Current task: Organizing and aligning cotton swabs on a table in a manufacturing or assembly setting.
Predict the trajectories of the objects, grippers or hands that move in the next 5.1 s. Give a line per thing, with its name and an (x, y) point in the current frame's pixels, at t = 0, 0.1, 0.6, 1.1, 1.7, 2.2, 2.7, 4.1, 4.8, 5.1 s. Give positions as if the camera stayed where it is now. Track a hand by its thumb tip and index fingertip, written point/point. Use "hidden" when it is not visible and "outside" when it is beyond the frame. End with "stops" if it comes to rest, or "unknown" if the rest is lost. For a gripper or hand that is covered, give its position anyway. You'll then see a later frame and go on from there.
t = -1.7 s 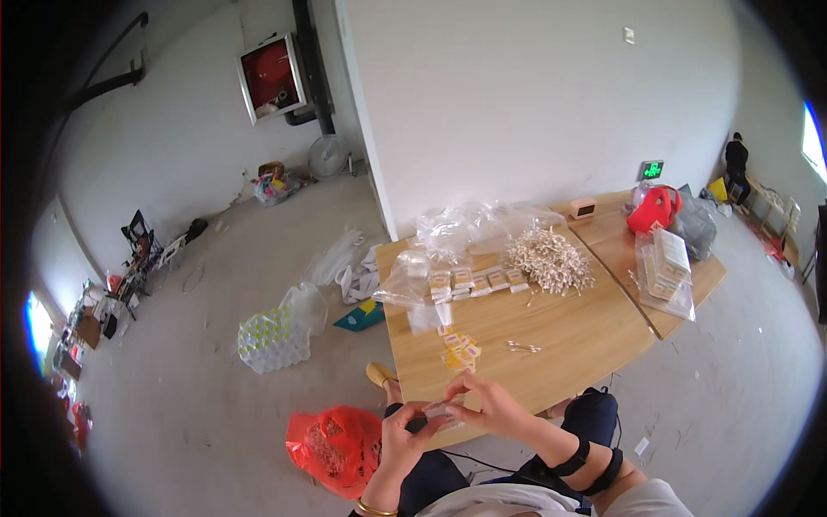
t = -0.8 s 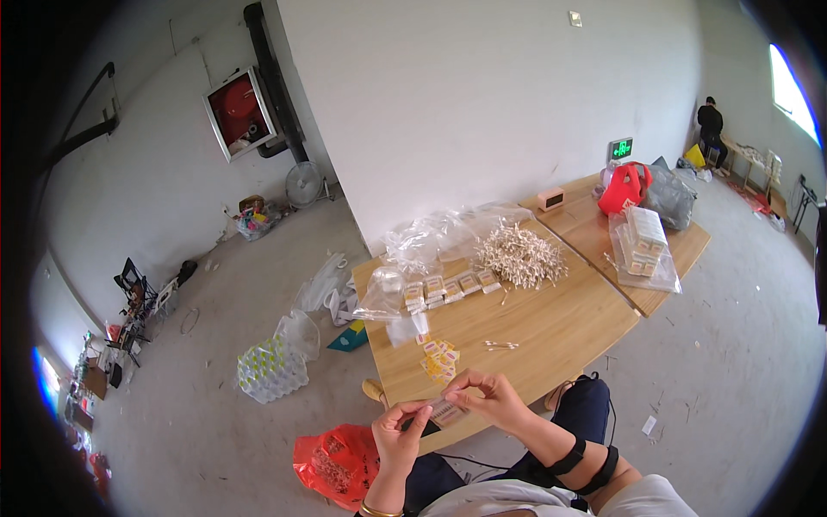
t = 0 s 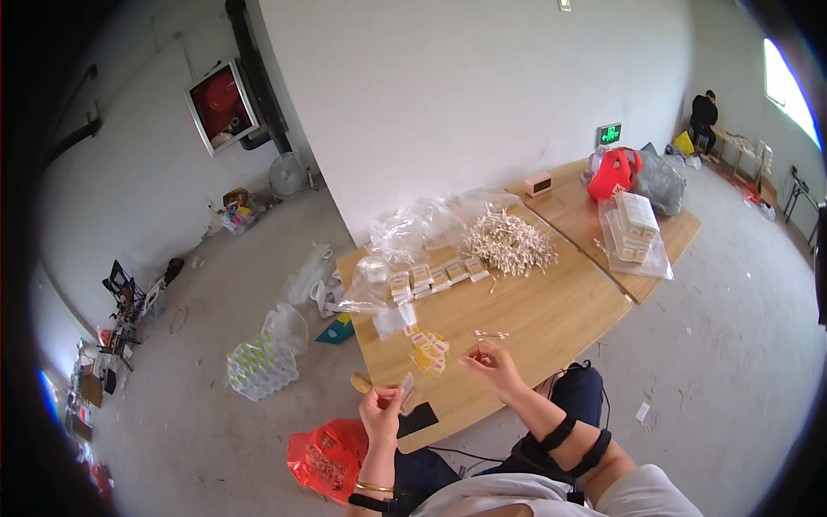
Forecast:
filled cotton swab packet with yellow label: (404, 389) (428, 398) (456, 391) (457, 390) (459, 382) (465, 307) (438, 268) stops
small empty clear plastic bag: hidden hidden hidden hidden hidden hidden (385, 330) (420, 392) (416, 414) (409, 412)
left hand: (407, 391)/(405, 392) (415, 393)/(412, 394) (446, 394)/(442, 400) (457, 394)/(449, 399) (471, 401)/(469, 399) (433, 380)/(436, 382) (401, 343)/(396, 329) (422, 388)/(415, 387) (427, 417)/(392, 378) (431, 432)/(399, 383)
right hand: (457, 368)/(456, 364) (452, 375)/(454, 371) (460, 386)/(464, 388) (464, 396)/(477, 394) (463, 370)/(463, 376) (477, 315)/(478, 320) (465, 298)/(463, 297) (421, 393)/(426, 387) (419, 405)/(430, 402) (419, 416)/(425, 413)

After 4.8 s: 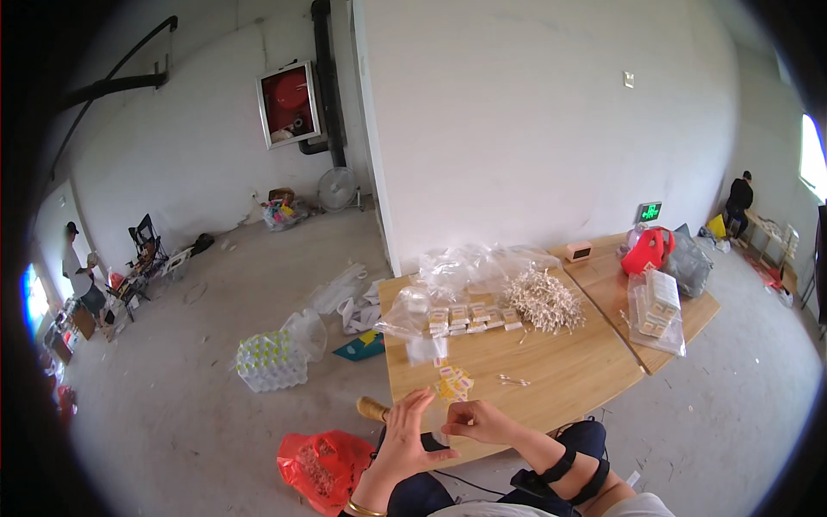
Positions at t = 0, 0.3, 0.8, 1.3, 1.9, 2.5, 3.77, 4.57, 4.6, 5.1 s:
small empty clear plastic bag: (439, 436) (432, 433) (392, 443) (376, 457) (404, 449) (395, 449) stops
small bunch of cotton swabs: (514, 380) (514, 380) (514, 380) (514, 380) (514, 380) (514, 380) (528, 351) (525, 371) (525, 371) (516, 380)
left hand: (453, 438)/(431, 396) (451, 453)/(435, 403) (411, 458)/(394, 431) (389, 469)/(377, 448) (415, 466)/(406, 439) (486, 441)/(477, 417) (508, 444)/(507, 416) stops
right hand: (444, 428)/(454, 427) (442, 438)/(447, 437) (442, 440)/(440, 443) (465, 425)/(462, 433) (467, 428)/(463, 437) (527, 398)/(527, 398) (527, 374)/(524, 375) (521, 369)/(525, 369) (522, 370)/(525, 370) (513, 391)/(513, 383)

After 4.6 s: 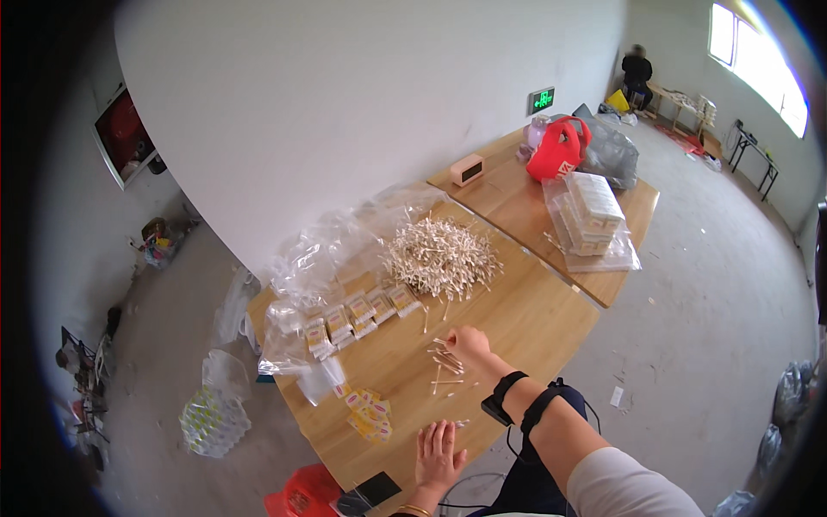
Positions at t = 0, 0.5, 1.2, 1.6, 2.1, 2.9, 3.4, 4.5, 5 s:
small bunch of cotton swabs: (446, 359) (437, 383) (442, 402) (439, 404) (438, 405) (438, 409) (438, 411) stops
left hand: (466, 452)/(451, 425) (463, 452)/(450, 426) (454, 432)/(434, 410) (441, 419)/(433, 411) (440, 428)/(434, 423) (455, 435)/(423, 403) (458, 429)/(423, 401) (434, 427)/(396, 406) (441, 432)/(403, 409)
right hand: (444, 349)/(448, 346) (442, 383)/(438, 374) (461, 402)/(451, 385) (459, 401)/(450, 388) (456, 399)/(449, 391) (430, 411)/(422, 399) (465, 384)/(460, 374) (457, 393)/(452, 381) (461, 392)/(453, 380)

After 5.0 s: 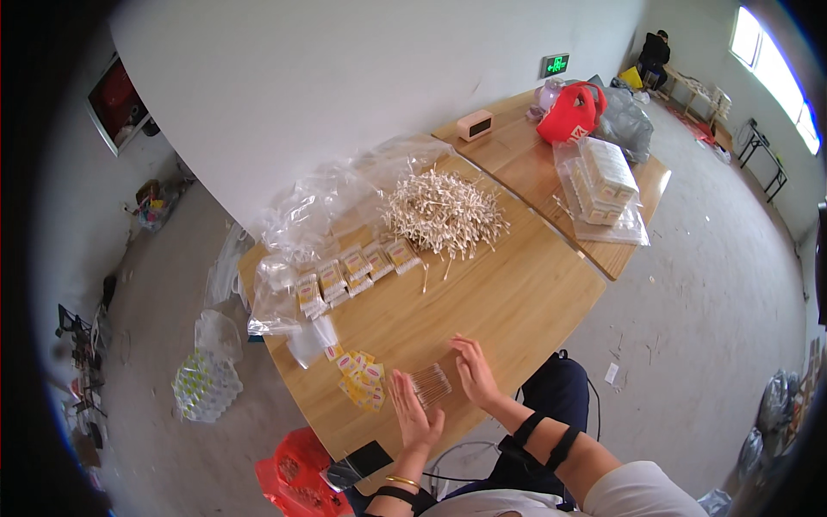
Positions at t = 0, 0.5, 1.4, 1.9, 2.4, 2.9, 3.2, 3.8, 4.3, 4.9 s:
left hand: (437, 400)/(398, 374) (446, 402)/(422, 366) (458, 399)/(428, 368) stops
right hand: (459, 358)/(451, 344) (464, 360)/(455, 347) (418, 287)/(418, 267) (442, 336)/(441, 314) (402, 285)/(397, 274) (388, 252)/(390, 250) (402, 265)/(406, 264) (457, 296)/(460, 288) (436, 341)/(425, 335) (448, 339)/(438, 334)

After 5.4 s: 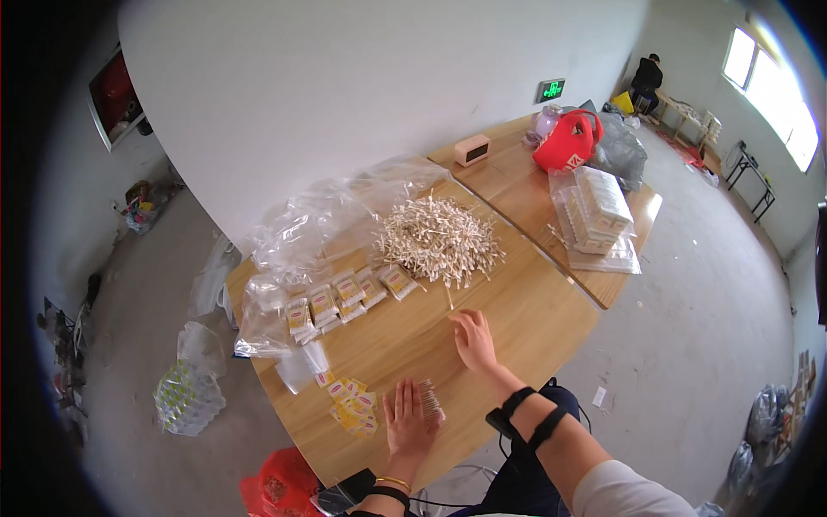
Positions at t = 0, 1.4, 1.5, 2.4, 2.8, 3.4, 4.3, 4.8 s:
left hand: (440, 416)/(413, 384) (438, 415)/(415, 385) (439, 415)/(415, 385) (441, 413)/(416, 384) (442, 413)/(416, 384) (442, 404)/(413, 373) (442, 417)/(410, 379) (407, 398)/(372, 371)
right hand: (458, 331)/(450, 319) (462, 316)/(459, 304) (466, 305)/(464, 293) (435, 354)/(427, 343) (424, 356)/(422, 355) (434, 368)/(428, 359) (451, 361)/(451, 348) (445, 365)/(441, 351)

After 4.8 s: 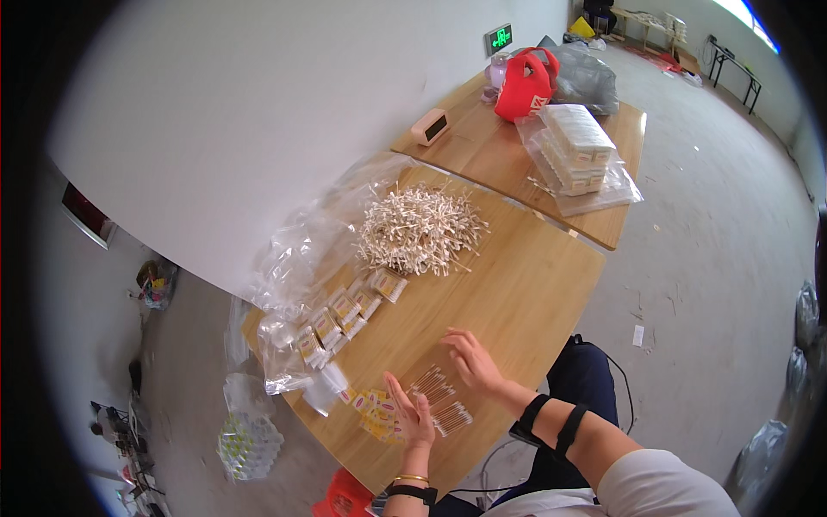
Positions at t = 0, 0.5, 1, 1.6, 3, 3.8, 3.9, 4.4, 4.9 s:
left hand: (424, 396)/(387, 376) (421, 397)/(388, 377) (475, 414)/(436, 385) (448, 405)/(414, 380) (416, 366)/(412, 359) (446, 387)/(417, 357) (448, 391)/(421, 359) (443, 381)/(416, 347) unknown
right hand: (455, 353)/(447, 341) (454, 357)/(441, 346) (466, 355)/(456, 345) (446, 292)/(442, 268) (442, 347)/(439, 341) (450, 344)/(441, 336) (450, 344)/(442, 336) (451, 344)/(444, 337) (439, 346)/(434, 339)

